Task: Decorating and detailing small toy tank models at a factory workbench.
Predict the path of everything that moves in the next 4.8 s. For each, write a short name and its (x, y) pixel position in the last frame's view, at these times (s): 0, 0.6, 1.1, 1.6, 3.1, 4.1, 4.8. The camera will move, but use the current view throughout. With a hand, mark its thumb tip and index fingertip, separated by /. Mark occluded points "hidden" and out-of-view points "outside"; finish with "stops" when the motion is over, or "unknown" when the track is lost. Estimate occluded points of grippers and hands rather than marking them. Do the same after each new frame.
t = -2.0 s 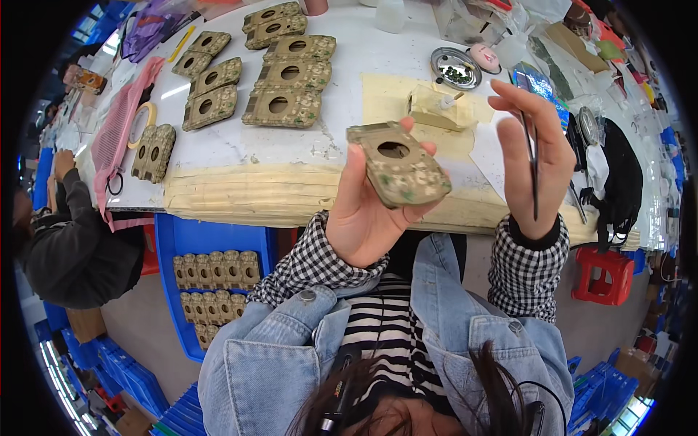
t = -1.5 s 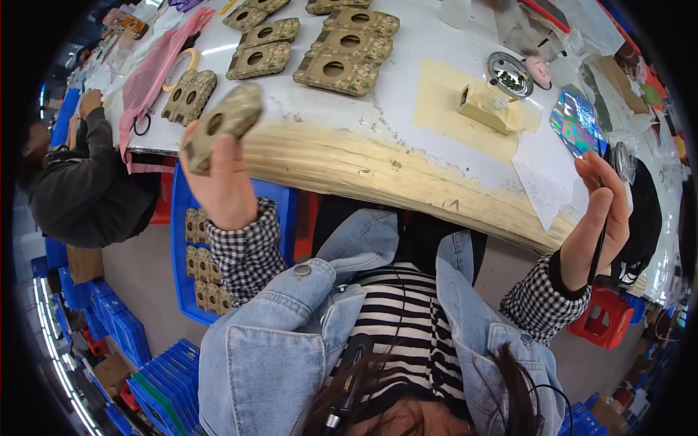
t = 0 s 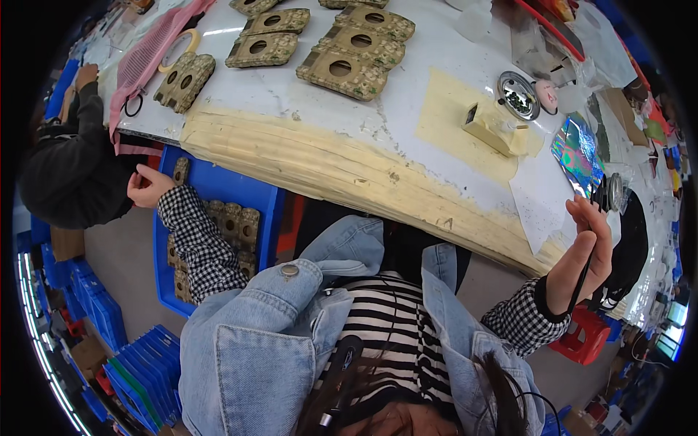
camouflage toy tank hull: (193, 83) (190, 83) (171, 83) (441, 220) (427, 158) (432, 146) (446, 163)
black tweezers: (587, 262) (594, 274) (590, 278) (514, 250) (538, 260) (537, 180) (568, 206)
thin yellow-handled glue applicator: (520, 128) (520, 128) (520, 128) (520, 128) (520, 128) (522, 128) (552, 146)
left hand: (142, 164)/(138, 175) (188, 100)/(175, 86) (182, 101)/(164, 87) (406, 239)/(443, 188) (403, 158)/(447, 131) (400, 120)/(465, 137) (406, 132)/(466, 143)
right hand: (591, 230)/(582, 200) (592, 247)/(591, 224) (585, 248)/(585, 244) (460, 270)/(504, 248) (500, 247)/(529, 246) (529, 142)/(539, 133) (553, 152)/(562, 147)

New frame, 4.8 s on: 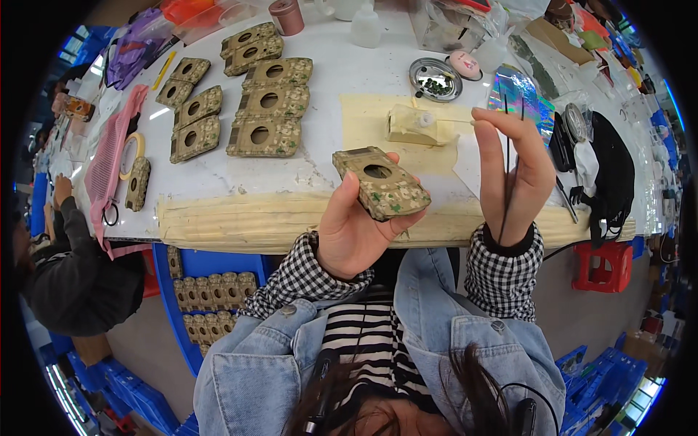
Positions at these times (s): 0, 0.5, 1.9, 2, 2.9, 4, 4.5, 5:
black tweezers: (509, 174) (485, 195) (471, 215) (476, 219) (473, 220) hidden (469, 220) (470, 220)
thin yellow-handled glue applicator: (469, 122) (437, 176) (435, 118) stops
left hand: (331, 171)/(392, 154) (350, 171)/(395, 152) (329, 167)/(388, 157) (331, 168)/(389, 158) (339, 172)/(391, 163) stops
right hand: (473, 127)/(480, 118) (447, 170)/(443, 160) (426, 209)/(431, 166) (428, 210)/(427, 179) (427, 212)/(424, 188) unknown

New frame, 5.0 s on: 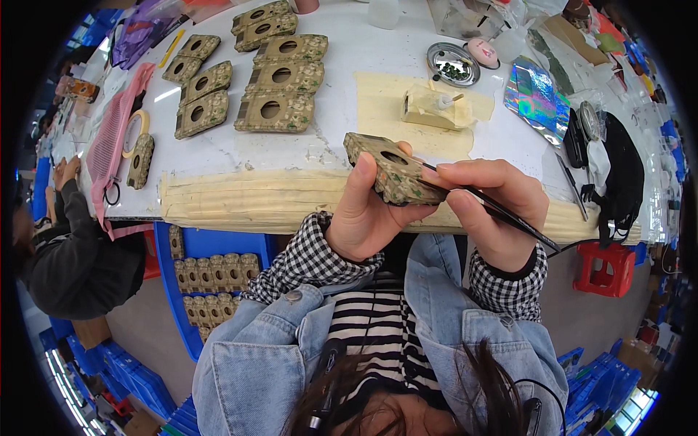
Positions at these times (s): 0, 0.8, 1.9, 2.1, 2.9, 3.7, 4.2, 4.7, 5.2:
camouflage toy tank hull: (394, 168) (384, 173) (384, 170) (383, 166) (390, 166) (391, 166) (389, 168) (405, 186) (461, 194)
black tweezers: (490, 205) (508, 188) (502, 139) (489, 132) (499, 182) (497, 181) (487, 131) (574, 200) (568, 185)
thin yellow-handled glue applicator: (456, 98) (456, 98) (456, 98) (456, 99) (448, 152) (447, 149) (457, 94) (435, 85) (435, 85)
left hand: (353, 152)/(407, 143) (327, 161)/(403, 137) (317, 159)/(403, 136) (318, 154)/(403, 137) (340, 151)/(400, 137) (340, 152)/(400, 136) (340, 152)/(401, 138) (354, 178)/(420, 153) (436, 189)/(475, 169)
right hand: (445, 198)/(443, 170) (474, 181)/(468, 151) (478, 106)/(482, 99) (464, 102)/(470, 96) (460, 148)/(452, 139) (457, 144)/(451, 137) (465, 91)/(473, 87) (557, 181)/(561, 164) (555, 172)/(541, 168)

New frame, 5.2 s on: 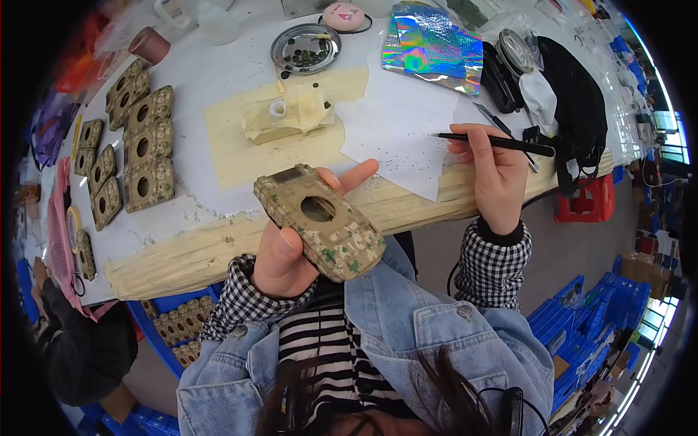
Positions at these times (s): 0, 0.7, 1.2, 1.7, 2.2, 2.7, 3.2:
left hand: (270, 237)/(344, 173) (279, 232)/(347, 169) (277, 228)/(350, 168) (279, 232)/(346, 170) stops

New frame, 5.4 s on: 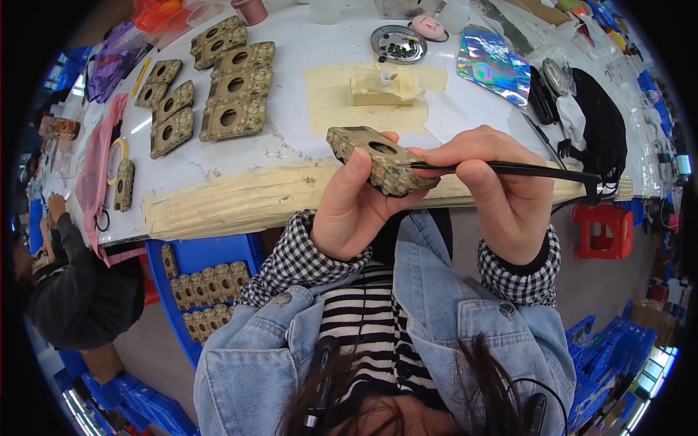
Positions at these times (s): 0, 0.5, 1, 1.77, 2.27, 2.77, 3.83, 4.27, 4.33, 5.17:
black tweezers: (506, 169) (507, 168) (503, 186) (495, 212) (493, 211) (493, 213) (498, 192) stops

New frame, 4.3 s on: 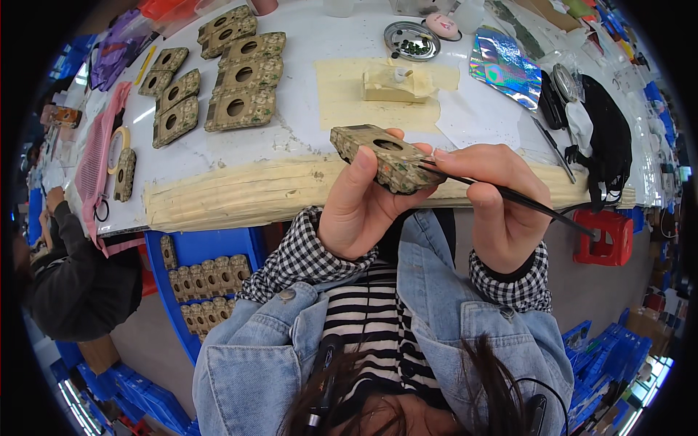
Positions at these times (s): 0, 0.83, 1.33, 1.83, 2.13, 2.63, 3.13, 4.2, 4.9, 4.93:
black tweezers: (508, 194) (507, 195) (507, 195) (506, 195) (510, 194) (496, 217) hidden hidden (497, 213) (497, 213)
right hand: (457, 189)/(448, 161) (455, 188)/(448, 163) (452, 191)/(445, 162) (453, 189)/(447, 161) (461, 189)/(455, 158) (435, 213)/(438, 167) unknown

